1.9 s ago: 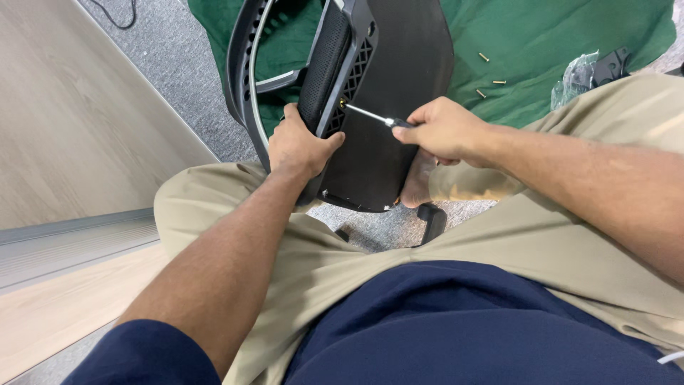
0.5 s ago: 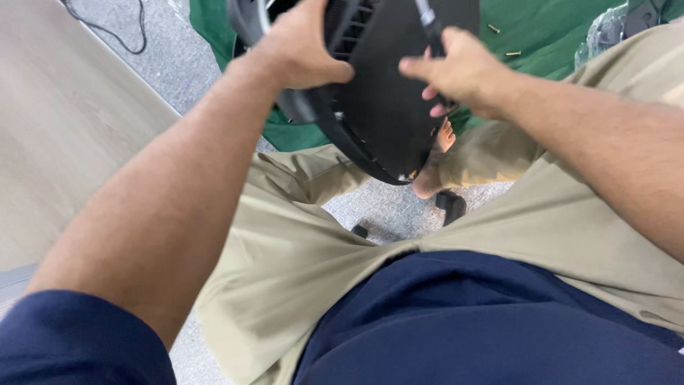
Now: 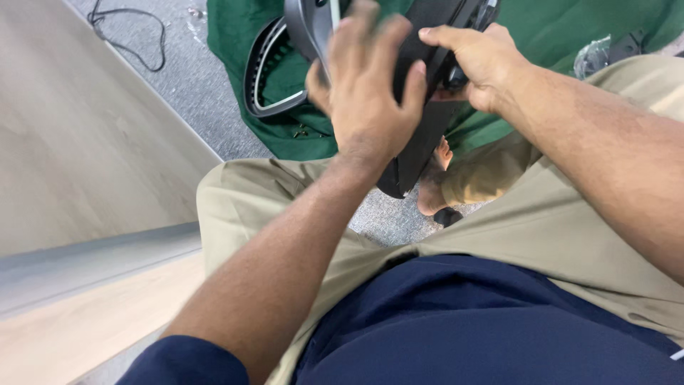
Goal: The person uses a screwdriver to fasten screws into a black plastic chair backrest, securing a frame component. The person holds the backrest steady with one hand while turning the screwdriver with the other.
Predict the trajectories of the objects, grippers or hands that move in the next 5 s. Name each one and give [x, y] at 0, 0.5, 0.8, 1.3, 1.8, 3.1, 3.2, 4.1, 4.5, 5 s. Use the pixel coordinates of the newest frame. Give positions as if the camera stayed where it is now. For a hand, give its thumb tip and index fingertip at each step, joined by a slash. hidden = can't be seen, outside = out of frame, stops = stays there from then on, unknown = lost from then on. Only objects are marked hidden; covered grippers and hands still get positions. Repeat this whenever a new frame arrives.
black chair seat with attached armrest: [419, 91] [426, 77] [428, 77] [415, 81] [409, 81] [406, 84] [406, 82] [399, 90] [386, 93] [381, 103]
black-handled screwdriver: [470, 48] [474, 50] [479, 45] [486, 37] [470, 43] [468, 42] [465, 40] [568, 90] [527, 85] [511, 103]
left hand: [415, 74]/[375, 28] [397, 67]/[363, 104] [395, 61]/[333, 91] [392, 115]/[347, 33] [355, 128]/[376, 27] [347, 120]/[383, 33] [347, 120]/[383, 33] [352, 98]/[296, 20] [327, 104]/[275, 19] [310, 122]/[283, 40]
right hand: [427, 35]/[429, 35] [442, 8]/[443, 23] [441, 6]/[446, 20] [461, 28]/[466, 45] [464, 64]/[489, 44] [462, 60]/[483, 50] [472, 57]/[492, 58] [531, 68]/[537, 78] [509, 85]/[512, 95] [493, 102]/[489, 104]

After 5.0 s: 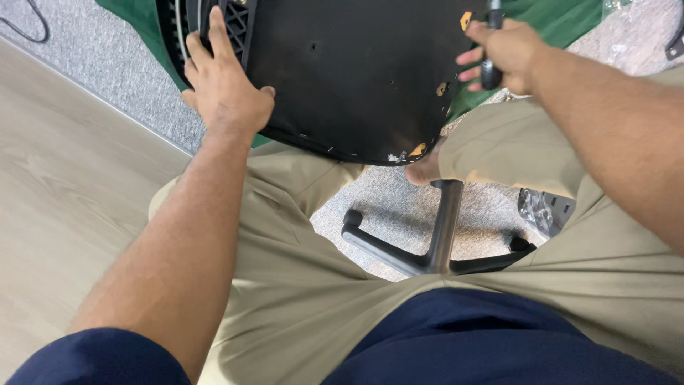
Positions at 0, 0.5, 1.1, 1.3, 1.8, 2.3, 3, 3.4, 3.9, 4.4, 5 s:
black chair seat with attached armrest: [342, 59] [363, 73] [367, 78] [373, 79] [369, 91] [367, 88] [350, 63] [379, 5] outside outside [331, 43]
black-handled screwdriver: [494, 27] [456, 126] [547, 46] [539, 48] [518, 54] [497, 59] [456, 43] outside [456, 5] outside outside
left hand: [268, 97]/[209, 9] [292, 134]/[262, 82] [452, 157]/[460, 120] [444, 137]/[463, 100] [452, 129]/[467, 95] [332, 91]/[296, 75] [222, 48]/[246, 51] outside outside outside outside
right hand: [472, 30]/[470, 33] [457, 143]/[461, 132] [517, 59]/[525, 59] [499, 64]/[506, 64] [483, 74]/[488, 75] [478, 58]/[481, 63] [446, 66]/[452, 65] [466, 7]/[464, 4] [437, 29]/[432, 31] [453, 7]/[453, 4] outside

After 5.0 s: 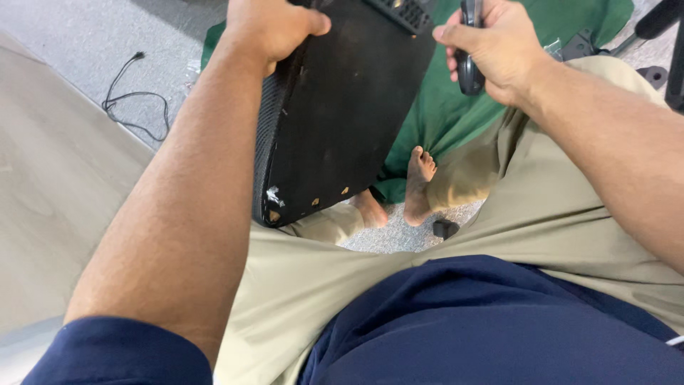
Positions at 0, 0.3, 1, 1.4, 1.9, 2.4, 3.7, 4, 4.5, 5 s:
black chair seat with attached armrest: [342, 102] [351, 105] [365, 101] [373, 100] [379, 102] [395, 127] [386, 138] stops
black-handled screwdriver: [470, 27] [452, 35] [452, 45] [459, 52] [459, 45] hidden [447, 54] stops
brass screw: hidden [411, 15] hidden hidden hidden hidden hidden [424, 29] stops
left hand: [323, 26]/[298, 20] [339, 33]/[317, 7] [341, 44]/outside [358, 39]/[350, 2] [393, 31]/[367, 16] [413, 53]/[390, 25] [411, 48]/[346, 12] [409, 44]/[339, 17] [410, 64]/[347, 16] [404, 64]/[350, 14]
right hand: [438, 35]/[453, 30] [426, 19]/[426, 17] [424, 17]/[423, 14] [416, 12]/[418, 14] [449, 1]/[449, 10] unknown

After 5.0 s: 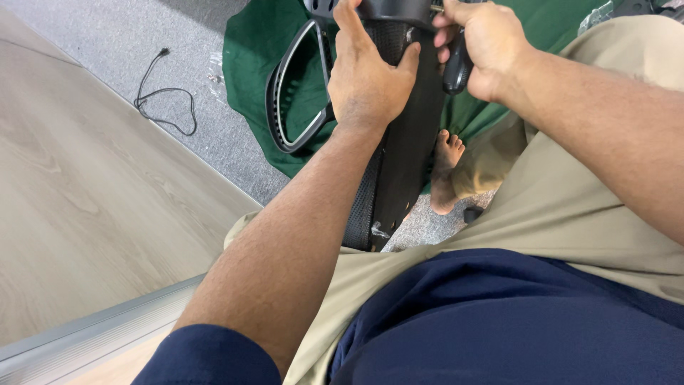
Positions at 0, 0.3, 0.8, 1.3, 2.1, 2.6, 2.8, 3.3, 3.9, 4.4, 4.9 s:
black-handled screwdriver: [462, 37] [472, 27] [472, 30] [467, 32] [471, 29] [472, 27] [468, 29] [467, 28] [462, 33] [469, 30] [463, 31]
left hand: [414, 50]/[355, 3] [413, 50]/[357, 0] [410, 55]/[355, 2] [411, 51]/[353, 4] [410, 52]/[371, 28] [411, 54]/[372, 28] [412, 56]/[372, 28] [412, 52]/[370, 24] [412, 54]/outside stops
right hand: outside/[445, 20] outside/[452, 7] [438, 7]/[446, 11] outside/[448, 5] [436, 9]/[445, 7] [440, 8]/[441, 7] [440, 5]/[437, 15] outside/[443, 2] outside/[446, 7] outside/[441, 6] outside/[443, 1]

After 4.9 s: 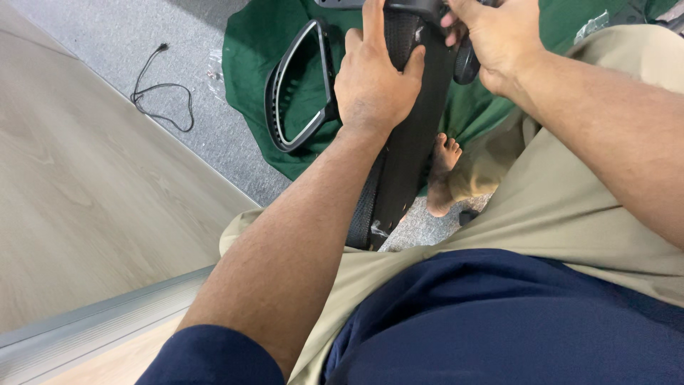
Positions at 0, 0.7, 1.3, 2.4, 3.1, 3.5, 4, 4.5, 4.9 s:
black chair seat with attached armrest: [406, 128] [407, 128] [407, 127] [408, 118] [412, 120] [423, 106] [434, 88] stops
black-handled screwdriver: [470, 32] [471, 32] [471, 31] [461, 35] [453, 47] [470, 50] [487, 47] stops
brass screw: hidden hidden hidden [425, 35] [418, 47] [431, 63] [449, 56] stops
left hand: [419, 55]/outside [420, 54]/outside [420, 53]/outside [404, 91]/[358, 21] [407, 114]/[369, 32] [414, 115]/[378, 46] [427, 108]/[401, 34] [426, 110]/[407, 33] [421, 114]/[401, 35]
right hand: outside/[452, 1] outside/[452, 8] outside [433, 28]/[436, 42] [420, 50]/[423, 61] [437, 62]/[440, 60] [454, 54]/[456, 60] [455, 59]/[462, 58] [453, 61]/[463, 58]

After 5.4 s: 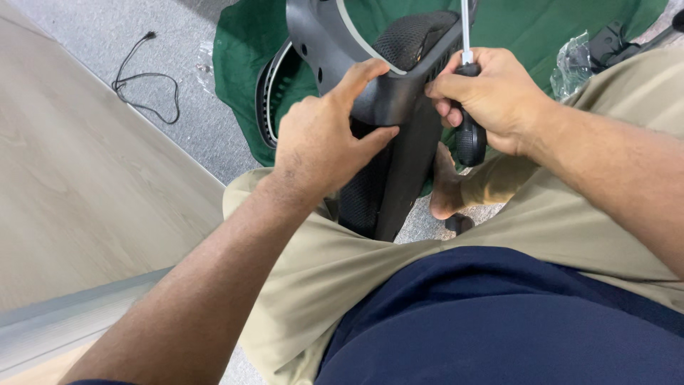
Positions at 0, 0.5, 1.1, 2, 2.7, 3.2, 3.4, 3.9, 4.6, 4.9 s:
black-handled screwdriver: [468, 71] [459, 75] [463, 70] [453, 81] [455, 76] [455, 76] [456, 78] [455, 80] [466, 66] [467, 68]
brass screw: [427, 88] [415, 84] [415, 76] [414, 70] [412, 67] [413, 66] [412, 66] [414, 68] [415, 62] [415, 56]
left hand: [395, 133]/[383, 61] [386, 129]/[390, 10] [382, 114]/[391, 50] [390, 97]/[391, 41] [393, 94]/[393, 36] [391, 95]/[393, 38] [390, 96]/[393, 38] [390, 99]/[393, 41] [388, 96]/[390, 38] [387, 95]/[390, 35]
right hand: [429, 88]/[444, 82] [420, 84]/[435, 79] [417, 73]/[430, 74] [412, 73]/[421, 65] [413, 69]/[421, 70] [415, 70]/[421, 69] [415, 74]/[423, 69] [416, 75]/[424, 69] [426, 54]/[430, 54] [426, 59]/[430, 56]

